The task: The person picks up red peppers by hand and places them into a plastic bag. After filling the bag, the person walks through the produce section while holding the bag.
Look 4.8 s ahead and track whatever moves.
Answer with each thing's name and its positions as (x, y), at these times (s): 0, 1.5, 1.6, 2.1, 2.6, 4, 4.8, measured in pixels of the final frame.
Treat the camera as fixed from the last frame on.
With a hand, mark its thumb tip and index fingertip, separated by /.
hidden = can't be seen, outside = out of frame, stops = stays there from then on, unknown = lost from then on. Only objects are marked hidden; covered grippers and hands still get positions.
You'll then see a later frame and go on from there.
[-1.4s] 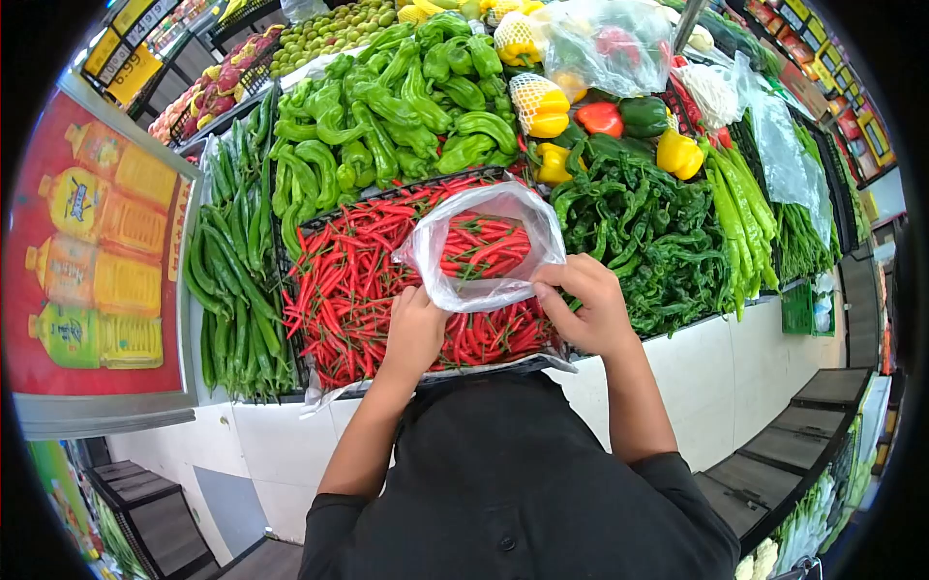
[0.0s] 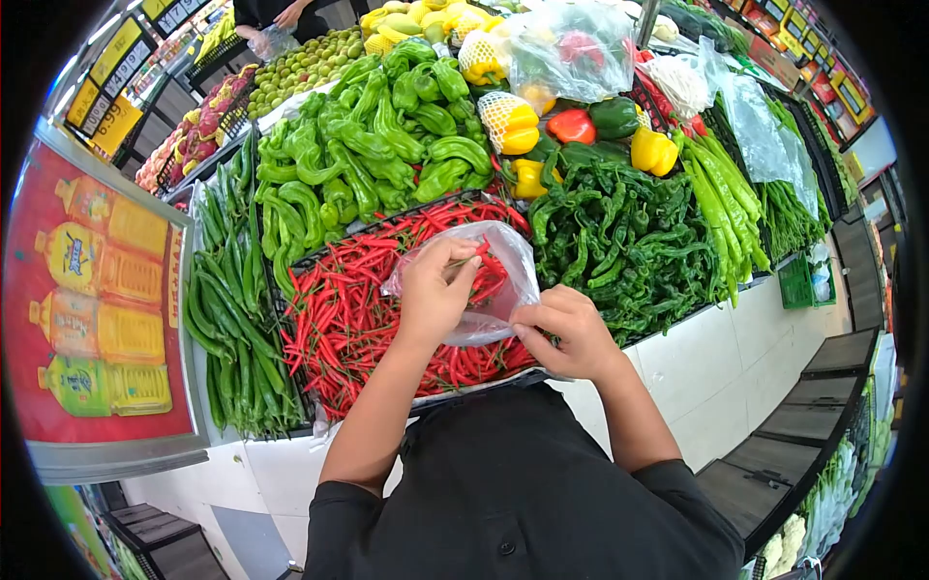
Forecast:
clear plastic bag: (479, 283) (437, 239) (434, 252) (436, 288) (432, 293) (443, 287) (380, 241)
left hand: (476, 260)/(473, 253) (370, 255)/(384, 252) (370, 264)/(385, 260) (374, 328)/(387, 304) (404, 375)/(407, 349) (380, 278)/(367, 259) (311, 267)/(295, 235)
right hand: (522, 331)/(520, 322) (530, 232)/(531, 231) (519, 251)/(521, 247) (469, 374)/(460, 361) (464, 372)/(478, 370) (530, 323)/(519, 292) (457, 230)/(446, 230)

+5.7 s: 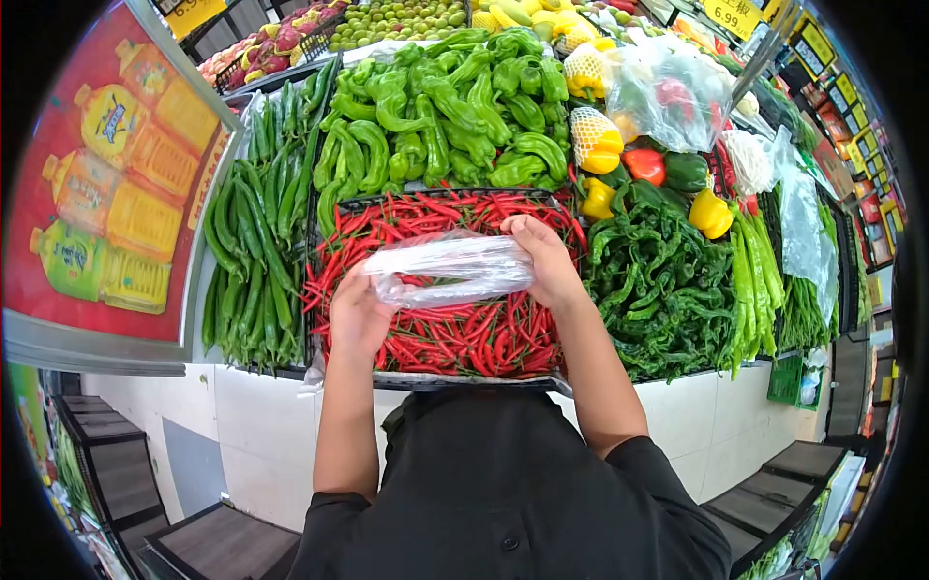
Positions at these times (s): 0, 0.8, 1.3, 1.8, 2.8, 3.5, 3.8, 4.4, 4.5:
clear plastic bag: (447, 270) (461, 250) (448, 242) (461, 252) (467, 240) (464, 249) (469, 255) stops
red chili pepper: hidden hidden hidden hidden hidden hidden hidden (612, 249) (579, 255)
left hand: (363, 270)/(378, 256) (436, 233)/(427, 185) (461, 175)/(448, 196) (435, 191)/(426, 202) (399, 269)/(399, 251) (405, 264)/(409, 249) (419, 274)/(418, 263) (425, 278)/(422, 273) (426, 282)/(421, 277)
right hand: (516, 220)/(503, 227) (495, 207)/(475, 216) (485, 249)/(512, 207) (516, 218)/(511, 208) (547, 214)/(534, 202) (528, 303)/(531, 284) (512, 315)/(518, 305) (636, 295)/(629, 267) (616, 305)/(597, 284)

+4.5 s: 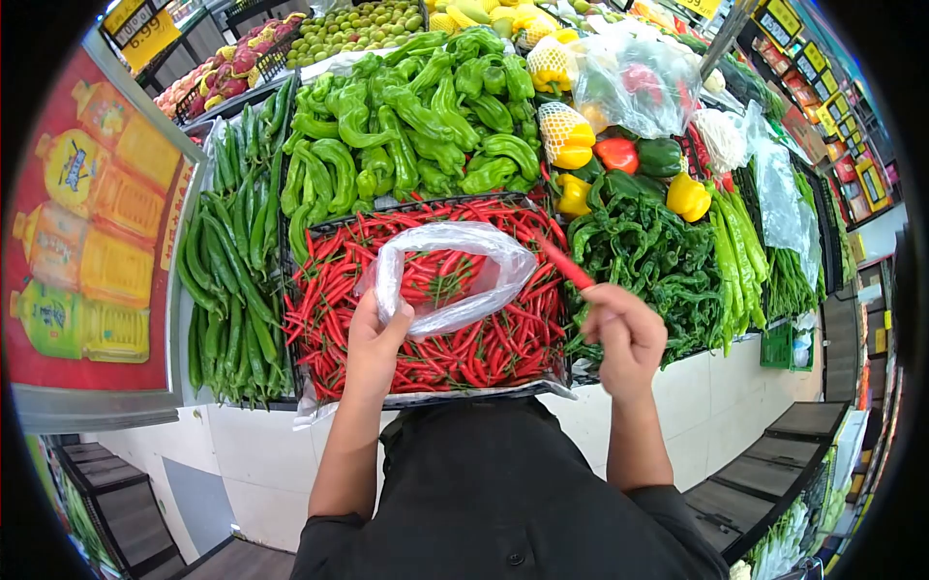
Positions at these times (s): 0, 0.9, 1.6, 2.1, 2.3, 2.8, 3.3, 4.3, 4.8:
clear plastic bag: (450, 277) (452, 280) (451, 280) (453, 281) (440, 281) (449, 279) (448, 274) (438, 276) (421, 274)
red chili pepper: hidden hidden hidden (487, 290) (465, 278) hidden hidden hidden hidden
right hand: (606, 310)/(585, 292) (540, 290)/(544, 274) (552, 344)/(541, 339) (510, 293)/(505, 282) (485, 276)/(486, 269) (545, 278)/(548, 251) (504, 333)/(512, 317) (461, 309)/(444, 303) (447, 282)/(430, 276)

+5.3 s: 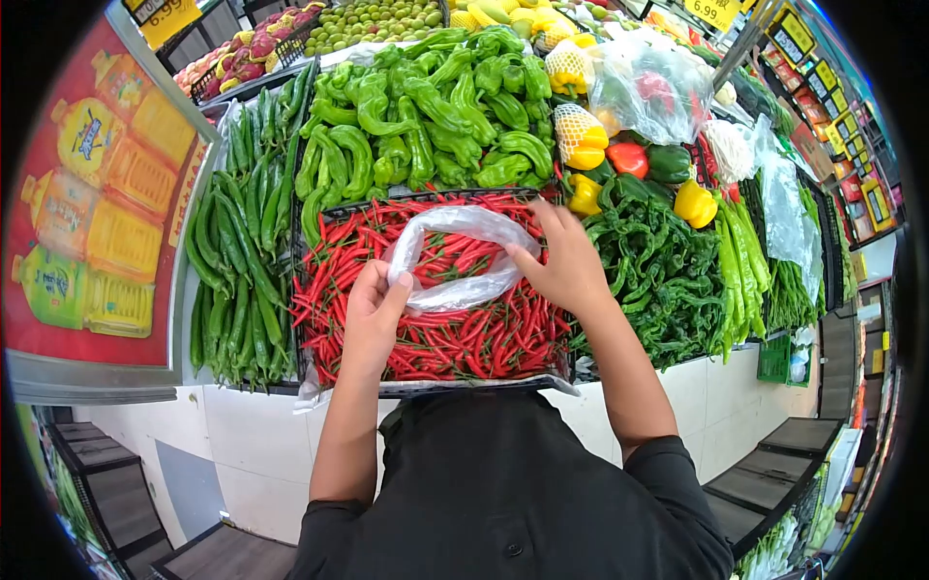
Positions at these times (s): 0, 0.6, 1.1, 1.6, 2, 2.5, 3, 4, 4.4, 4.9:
clear plastic bag: (459, 258) (449, 229) (449, 250) (449, 250) (449, 250) (449, 250) (440, 249) (441, 240) (450, 267) (449, 272)
red chili pepper: hidden hidden hidden hidden hidden (560, 262) (439, 259) hidden hidden hidden
left hand: (408, 276)/(403, 283) (368, 210)/(372, 229) (313, 303)/(332, 299) (371, 328)/(388, 330) (368, 330)/(382, 328) (385, 305)/(380, 289) (401, 294)/(402, 283) (379, 242)/(385, 245) (388, 277)/(392, 273) (390, 289)/(393, 285)
right hand: (519, 241)/(531, 206) (522, 204)/(515, 205) (524, 300)/(519, 286) (513, 299)/(512, 286) (502, 295)/(504, 285) (573, 298)/(562, 291) (444, 247)/(436, 231) (513, 226)/(508, 196) (535, 299)/(531, 282) (505, 326)/(502, 311)

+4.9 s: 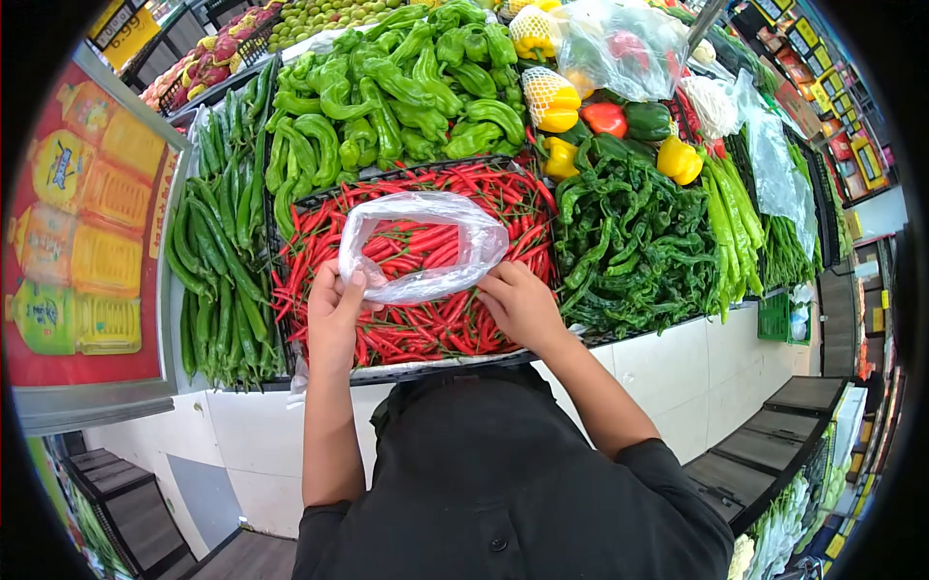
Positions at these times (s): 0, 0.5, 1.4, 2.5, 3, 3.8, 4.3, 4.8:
left hand: (359, 271)/(363, 266) (371, 312)/(372, 305) (405, 276)/(408, 254) (354, 286)/(332, 264) (398, 302)/(387, 279) (371, 297)/(365, 292) (372, 294)/(368, 287) (370, 305)/(367, 296)
right hand: (485, 298)/(480, 283) (497, 302)/(505, 292) (510, 272)/(506, 256) (519, 253)/(513, 245) (438, 259)/(429, 238) (518, 214)/(516, 198) (470, 330)/(457, 307) (496, 293)/(494, 282)

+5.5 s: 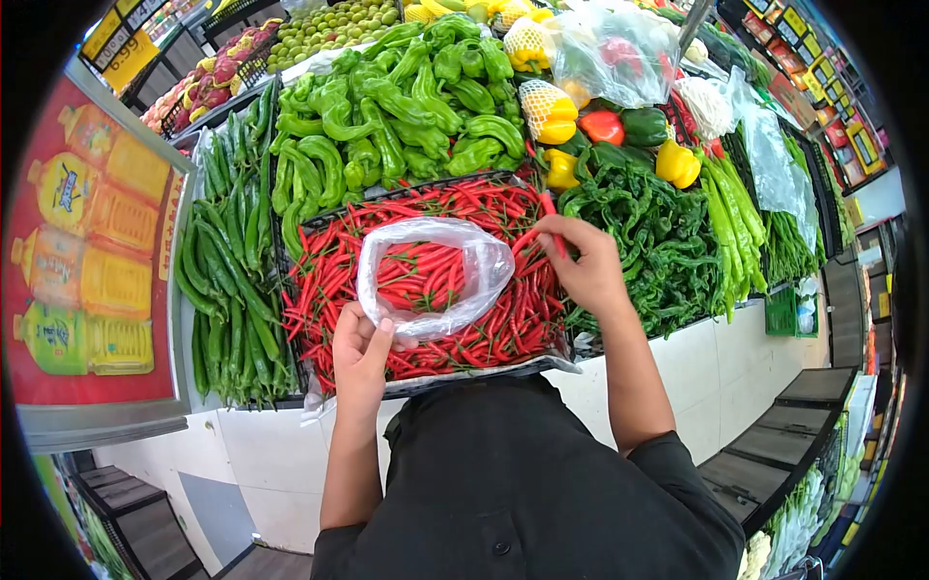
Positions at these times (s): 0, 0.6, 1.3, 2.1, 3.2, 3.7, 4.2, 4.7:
small bunch of red chili peppers: (546, 226) (457, 229) (425, 273) (406, 298) hidden hidden hidden hidden
left hand: (386, 319)/(383, 313) (387, 320)/(383, 313) (388, 316)/(385, 311) (383, 321)/(381, 316) (371, 308)/(369, 307) stops
right hand: (546, 237)/(541, 223) (465, 248)/(449, 238) (443, 317)/(419, 297) (422, 305)/(419, 285) (523, 279)/(520, 264) (496, 315)/(495, 310) (492, 269)/(484, 259) (497, 312)/(499, 302)

